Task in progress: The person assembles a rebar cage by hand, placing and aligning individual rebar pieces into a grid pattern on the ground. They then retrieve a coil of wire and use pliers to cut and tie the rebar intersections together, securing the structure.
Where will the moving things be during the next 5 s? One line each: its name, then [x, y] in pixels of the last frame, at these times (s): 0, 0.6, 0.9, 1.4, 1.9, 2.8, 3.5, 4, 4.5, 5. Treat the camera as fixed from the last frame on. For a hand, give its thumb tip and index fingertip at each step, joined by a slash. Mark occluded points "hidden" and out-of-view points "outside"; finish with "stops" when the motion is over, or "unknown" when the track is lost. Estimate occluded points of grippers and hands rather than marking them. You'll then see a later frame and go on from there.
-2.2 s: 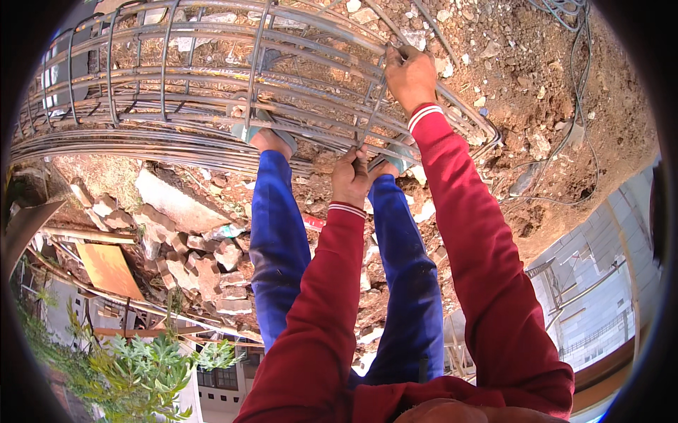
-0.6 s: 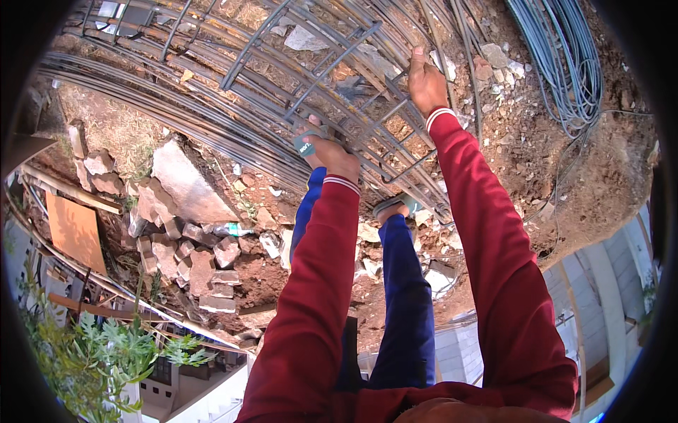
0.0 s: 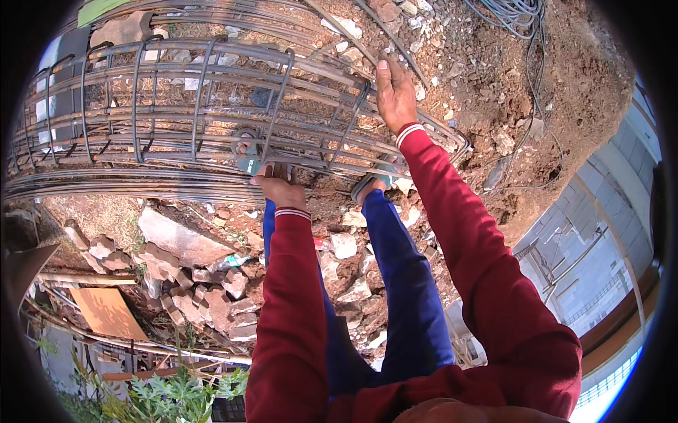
long rebar cage: [201, 106] [315, 110] stops
rectangular rebar stirrup: [350, 127] [437, 164] [428, 167] [432, 161] [406, 151] [377, 144] [391, 136] stops
rectangular rebar stirrup: [458, 153] [458, 153] [458, 153] [458, 153] [458, 153] [458, 153] [446, 168] [433, 166] [418, 162] [418, 162]
left hand: [255, 177]/[272, 163] [412, 187]/[413, 186] [413, 183]/[412, 181] [414, 184]/[411, 182] [391, 178]/[389, 171] [345, 177]/[348, 175] [381, 192]/[380, 192] [403, 184]/[402, 180] [374, 181]/[376, 178] [370, 180]/[373, 178]
right hand: [381, 67]/[385, 59] [462, 142]/[463, 138] [454, 138]/[455, 135] [454, 134]/[453, 129] [424, 119]/[424, 116] [395, 109]/[395, 108] [460, 142]/[468, 138] [450, 133]/[451, 128] [431, 125]/[434, 118] [432, 126]/[433, 119]

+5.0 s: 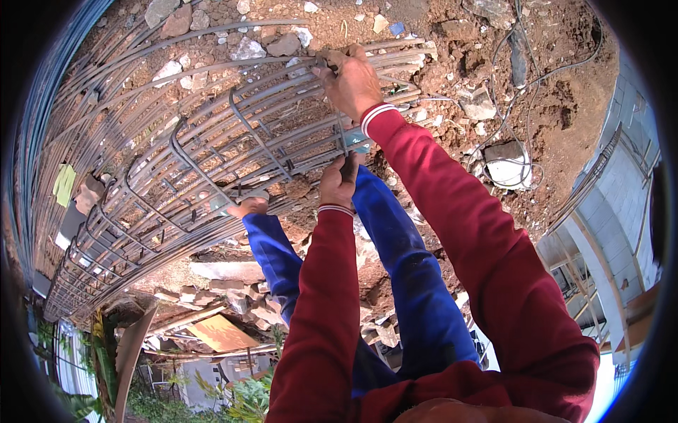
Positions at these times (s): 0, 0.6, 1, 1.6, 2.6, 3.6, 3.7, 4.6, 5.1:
rectangular rebar stirrup: [260, 137] [279, 147] [278, 145] [314, 104] stops
rectangular rebar stirrup: [340, 127] [334, 93] [334, 93] [340, 92] [204, 201] stops
left hand: [340, 156]/[344, 151] [293, 176]/[295, 171] [294, 175]/[296, 169] [288, 195]/[298, 192] [256, 306]/[242, 292] [269, 296]/[255, 284] [269, 298]/[255, 286] [231, 331]/[217, 314] [231, 331]/[218, 315]
right hand: [324, 71]/[324, 58] [254, 105]/[255, 96] [254, 100]/[257, 90] [343, 126]/[358, 105] [308, 245]/[311, 234] [259, 244]/[262, 230] [260, 237]/[260, 219] [209, 147]/[212, 129] [208, 141]/[219, 132]

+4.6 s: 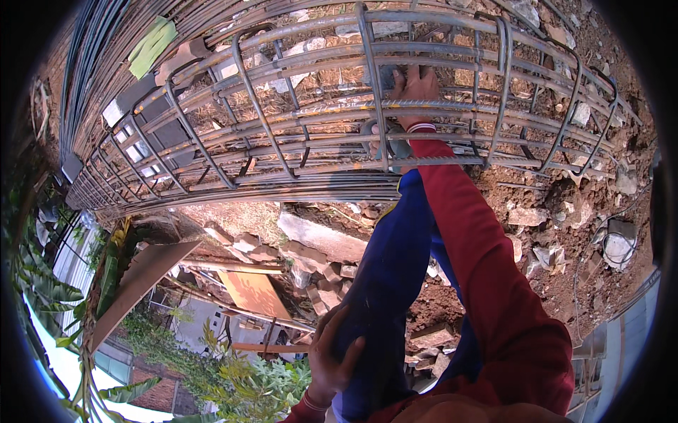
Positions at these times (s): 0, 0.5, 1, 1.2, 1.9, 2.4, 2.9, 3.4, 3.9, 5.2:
metal pliers: hidden [412, 77] [432, 96] [429, 136] [455, 415] outside [415, 364] [395, 306] [408, 333] [570, 335]
left hand: [362, 339]/[345, 308] [361, 339]/[343, 309] [361, 335]/[347, 310] [368, 329]/[356, 306] outside/[496, 411] outside unknown
right hand: [400, 80]/[414, 62] [406, 72]/[425, 70] [426, 119]/[422, 109] [425, 164]/[425, 155] [443, 410]/[429, 404] outside/[498, 419] [404, 371]/[409, 358] [375, 303]/[370, 297] [402, 332]/[397, 332] [573, 340]/[567, 331]

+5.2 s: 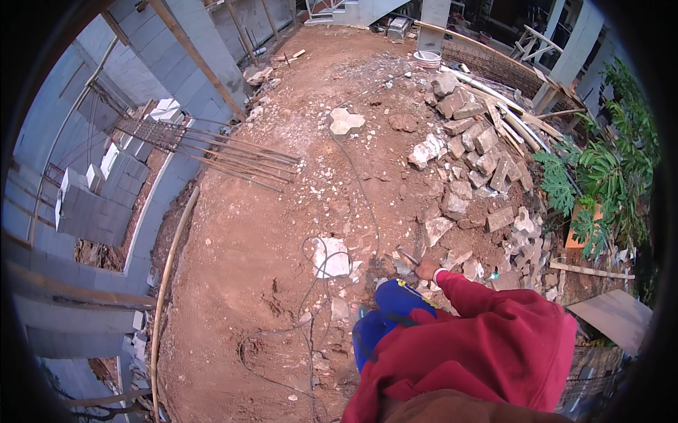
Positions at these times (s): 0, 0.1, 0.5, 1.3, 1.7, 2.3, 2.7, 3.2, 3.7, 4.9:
metal pliers: [409, 257] [390, 255] [395, 270] [266, 189] [319, 253] [285, 244] [287, 176] [275, 231] [283, 179] [302, 116]
left hand: [338, 383]/[342, 384] [328, 387]/[333, 387] [292, 369]/[297, 368] [183, 297]/[187, 299] [174, 298]/[179, 299] [157, 231]/[162, 232] [164, 209]/[169, 213] [171, 176]/[175, 180] [189, 155]/[190, 158] [221, 91]/[223, 94]
right hand: [413, 270]/[415, 266] [392, 265]/[394, 262] [396, 282]/[404, 284] [263, 200]/[271, 203] [311, 270]/[313, 277] [269, 258]/[277, 265] [278, 180]/[276, 187] [256, 238]/[261, 248] [271, 183]/[268, 186] [285, 119]/[289, 123]

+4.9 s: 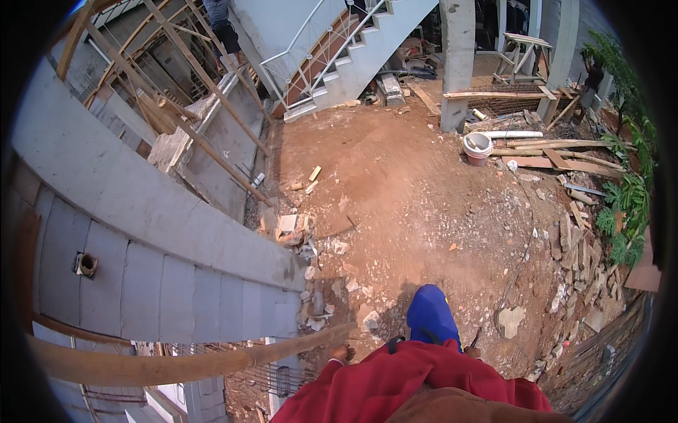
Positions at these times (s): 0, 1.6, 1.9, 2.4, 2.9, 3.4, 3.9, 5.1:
metal pliers: [476, 338] [455, 194] [453, 194] [438, 147] [410, 150] [413, 107] [415, 131] [439, 87]
left hand: [346, 343]/[350, 345] [347, 161]/[348, 165] [346, 163]/[348, 166] [351, 152]/[353, 156] [343, 117]/[345, 120] [351, 125]/[351, 128] [356, 99]/[357, 101] [401, 72]/[400, 75]
right hand: [461, 349]/[463, 348] [444, 201]/[444, 206] [442, 199]/[445, 202] [431, 150]/[429, 152] [408, 154]/[411, 158] [409, 109]/[408, 111] [406, 133]/[407, 136] [435, 86]/[434, 87]

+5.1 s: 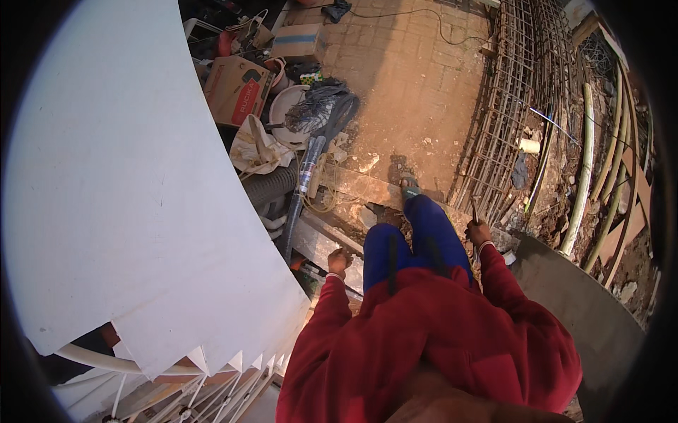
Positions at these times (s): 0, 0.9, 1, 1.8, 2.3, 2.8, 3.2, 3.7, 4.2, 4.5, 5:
metal pliers: [475, 214] [403, 165] [408, 164] [419, 137] [418, 148] [406, 143] [425, 155] [363, 226] [363, 262] [362, 264] [407, 325]
coil of dark tie wire: [339, 116] [344, 90] [346, 91] [350, 102] [346, 87] [322, 63] [353, 49] [381, 69] [434, 128] [488, 208] [518, 323]
left hand: [345, 247]/[346, 248] [351, 113]/[341, 111] [352, 109]/[341, 105] [356, 115]/[348, 109] [350, 114]/[350, 108] [297, 110]/[298, 103] [325, 79]/[322, 75] [370, 66]/[365, 63] [422, 123]/[426, 119] [478, 193]/[485, 193] [510, 301]/[516, 301]
right hand: [467, 221]/[467, 225] [411, 166]/[414, 162] [413, 165]/[418, 159] [415, 139]/[427, 138] [425, 147]/[424, 142] [417, 147]/[416, 142] [421, 156]/[424, 159] [358, 216]/[349, 220] [360, 251]/[356, 247] [362, 255]/[358, 249] [409, 320]/[407, 313]

